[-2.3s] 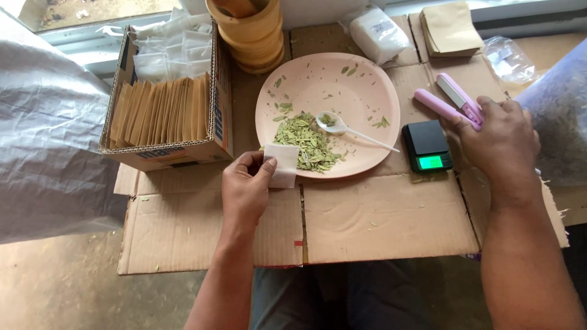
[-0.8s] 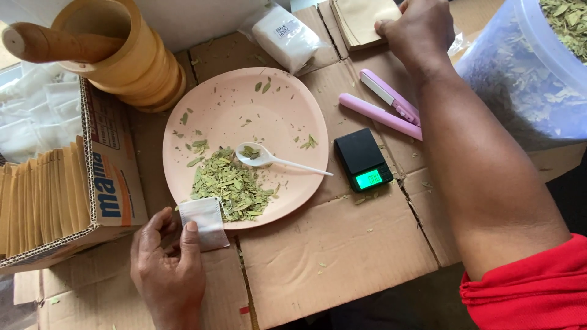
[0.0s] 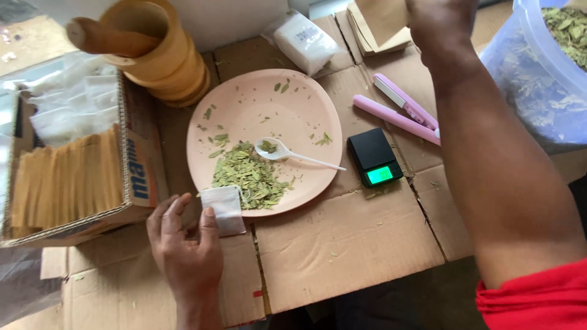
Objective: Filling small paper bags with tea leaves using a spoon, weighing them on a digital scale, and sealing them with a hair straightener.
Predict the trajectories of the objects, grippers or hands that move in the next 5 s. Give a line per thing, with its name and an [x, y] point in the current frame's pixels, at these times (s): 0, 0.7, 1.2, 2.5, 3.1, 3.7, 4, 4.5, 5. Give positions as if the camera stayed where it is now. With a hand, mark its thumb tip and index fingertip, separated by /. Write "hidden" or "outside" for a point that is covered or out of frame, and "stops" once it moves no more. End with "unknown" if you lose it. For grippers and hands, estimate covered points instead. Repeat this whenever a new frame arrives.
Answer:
brown paper pouch: [382, 16] [236, 157] [228, 156] [224, 162] [231, 153] [214, 149] [209, 164] [188, 165] [199, 166]
left hand: [207, 210]/[189, 196] [232, 152]/[219, 144] [229, 158]/[210, 139] [204, 150]/[204, 140] [210, 161]/[211, 157] [188, 173]/[150, 116] [176, 167]/[136, 112] [154, 160]/[138, 132] [152, 155]/[157, 132]
right hand: outside/[432, 5] [237, 147]/[226, 111] [245, 152]/[240, 131] [236, 170]/[230, 154] [237, 171]/[243, 164] [250, 158]/[229, 149] [236, 174]/[226, 171] [222, 173]/[225, 166] [212, 185]/[205, 184]

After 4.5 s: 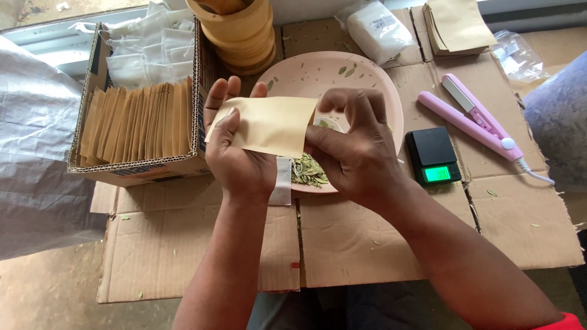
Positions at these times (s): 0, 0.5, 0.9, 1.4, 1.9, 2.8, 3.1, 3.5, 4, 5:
white filter tea bag: [282, 182] [282, 182] [282, 182] [282, 182] [275, 183] [269, 184] [266, 184] [295, 132] [329, 96] [312, 120]
brown paper pouch: [264, 126] [275, 128] [287, 137] [299, 142] [297, 171] [241, 206] [242, 205] [254, 172] [282, 131] [278, 132]
left hand: [233, 115]/[222, 86] [231, 110]/[238, 89] [248, 106]/[260, 89] [302, 182]/[295, 93] [296, 198]/[317, 141] [253, 217]/[242, 170] [255, 210]/[239, 170] [265, 190]/[249, 137] [290, 157]/[276, 102] [287, 155]/[265, 99]
right hand: [301, 138]/[304, 132] [295, 146]/[288, 144] [305, 162]/[307, 163] [316, 153]/[325, 168] [323, 175]/[332, 191] [264, 175]/[273, 159] [264, 171]/[273, 166] [310, 114]/[312, 108] [348, 82]/[352, 80] [317, 111]/[332, 96]

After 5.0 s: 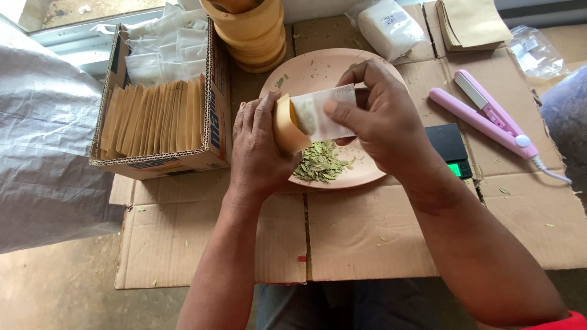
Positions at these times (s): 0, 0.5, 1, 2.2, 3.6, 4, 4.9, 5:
brown paper pouch: [289, 126] [295, 130] [301, 134] [334, 157] [306, 120] [307, 121] [300, 120] [297, 118]
left hand: [297, 150]/[277, 94] [297, 150]/[286, 97] [308, 160]/[295, 97] [331, 177]/[368, 131] [284, 100]/[286, 81] [283, 102]/[287, 83] [268, 99]/[280, 83] [262, 97]/[276, 85]
right hand: [328, 105]/[342, 90] [324, 117]/[330, 104] [317, 123]/[328, 103] [348, 168]/[351, 151] [348, 145]/[343, 137] [337, 142]/[324, 124] [343, 137]/[323, 137] [344, 130]/[326, 127]

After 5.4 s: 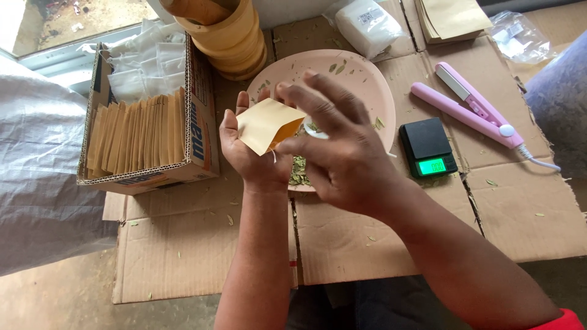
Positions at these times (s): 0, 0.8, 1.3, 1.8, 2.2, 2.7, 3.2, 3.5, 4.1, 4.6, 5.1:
brown paper pouch: [269, 125] [271, 126] [272, 126] [270, 126] [269, 125] [271, 127] [270, 126] [273, 127] [270, 126] [267, 116] [308, 143]
left hand: [228, 113]/[243, 97] [236, 111]/[247, 98] [235, 113]/[246, 100] [232, 113]/[245, 101] [230, 115]/[242, 102] [233, 115]/[245, 102] [232, 116]/[245, 102] [236, 115]/[246, 102] [237, 116]/[242, 102] [236, 117]/[222, 93] [258, 141]/[230, 110]
right hand: [308, 148]/[282, 153] [289, 139]/[295, 134] [310, 151]/[283, 149] [307, 141]/[288, 139] [318, 135]/[292, 129] [305, 142]/[288, 141] [315, 135]/[297, 131] [307, 147]/[287, 145] [313, 133]/[296, 128] [301, 124]/[309, 82] [328, 118]/[324, 82]

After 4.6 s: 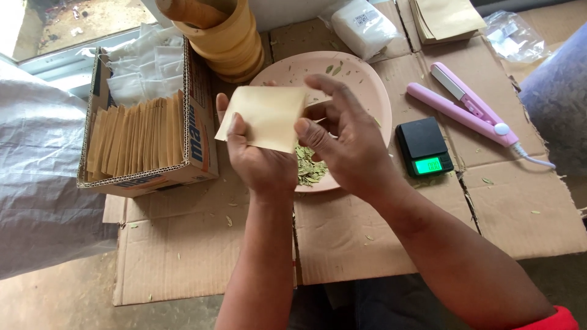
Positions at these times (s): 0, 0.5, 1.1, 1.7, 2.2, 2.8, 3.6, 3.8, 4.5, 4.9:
brown paper pouch: [266, 117] [306, 143] [302, 162] [290, 153] [289, 145] [295, 156] [292, 165] [291, 166] [292, 173] [298, 174]
pink hair straightener: [463, 105] [463, 105] [463, 105] [463, 105] [463, 105] [463, 105] [463, 105] [463, 105] [459, 104] [452, 79]
left hand: [235, 119]/[222, 95] [257, 142]/[230, 111] [288, 143]/[283, 134] [280, 143]/[270, 135] [285, 145]/[269, 130] [280, 143]/[275, 140] [268, 140]/[273, 143] [269, 142]/[274, 146] [274, 148]/[278, 157] [280, 149]/[284, 156]
right hand: [298, 125]/[306, 84] [326, 119]/[321, 84] [302, 136]/[301, 107] [291, 152]/[294, 114] [291, 157]/[293, 115] [289, 149]/[294, 116] [304, 130]/[307, 139] [309, 132]/[307, 139] [455, 125]/[472, 91] [450, 108]/[463, 58]

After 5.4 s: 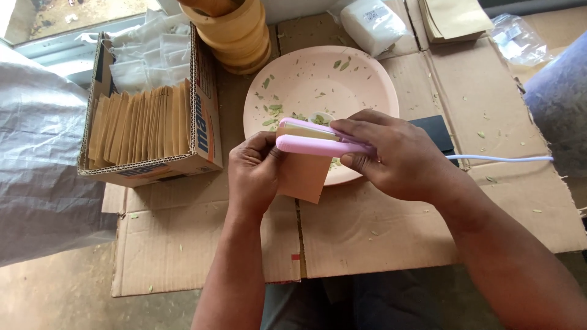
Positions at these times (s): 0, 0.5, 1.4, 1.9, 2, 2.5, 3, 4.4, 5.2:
brown paper pouch: [304, 167] [306, 167] [307, 166] [307, 164] [308, 164] [308, 164] [309, 165] [312, 171] [313, 174]
pink hair straightener: [335, 141] [337, 141] [337, 140] [339, 139] [339, 139] [339, 139] [340, 140] [337, 152] [339, 155]
left hand: [288, 141]/[293, 139] [292, 141]/[295, 138] [291, 141]/[294, 136] [294, 143]/[294, 134] [294, 143]/[293, 134] [294, 142]/[294, 134] [295, 143]/[295, 135] [299, 165]/[293, 138] [307, 164]/[300, 144]
right hand: [343, 158]/[332, 124] [343, 157]/[334, 125] [343, 158]/[335, 126] [343, 157]/[336, 127] [343, 156]/[336, 127] [345, 156]/[337, 127] [345, 155]/[338, 128] [343, 157]/[342, 137] [332, 166]/[337, 137]

